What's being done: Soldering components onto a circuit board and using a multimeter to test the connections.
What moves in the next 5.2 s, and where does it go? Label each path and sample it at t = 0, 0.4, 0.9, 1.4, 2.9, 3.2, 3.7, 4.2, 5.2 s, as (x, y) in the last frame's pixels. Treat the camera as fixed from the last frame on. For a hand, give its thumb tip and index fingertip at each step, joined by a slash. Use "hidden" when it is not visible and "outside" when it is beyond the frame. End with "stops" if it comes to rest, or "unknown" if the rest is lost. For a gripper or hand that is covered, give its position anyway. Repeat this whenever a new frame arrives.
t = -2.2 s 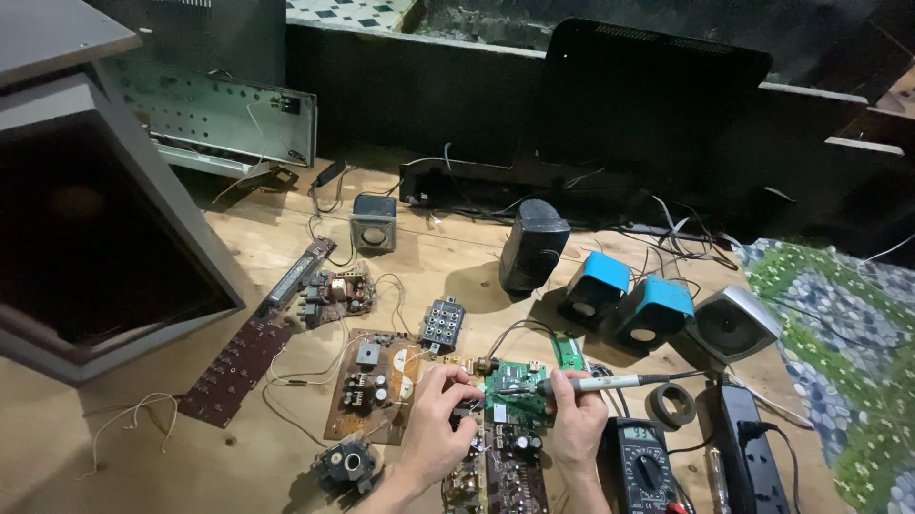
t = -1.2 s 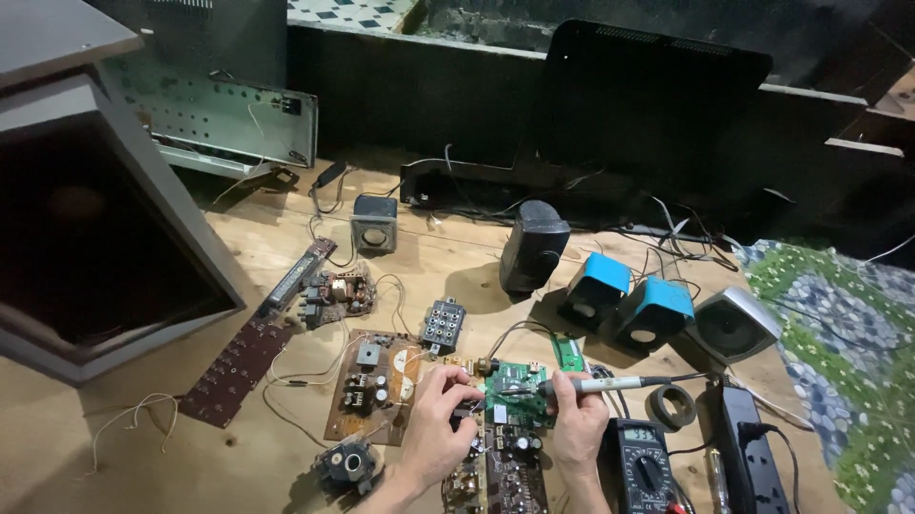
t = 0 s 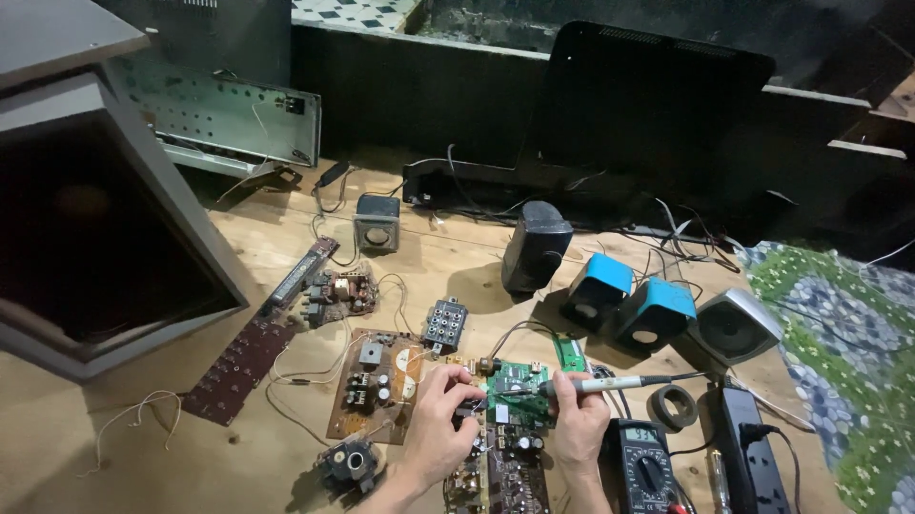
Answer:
left hand: (468, 417)/(480, 403) (468, 417)/(480, 404) (468, 417)/(480, 402) (469, 417)/(480, 404) (524, 382)/(496, 295) (486, 430)/(486, 398) (481, 402)/(483, 381) stops

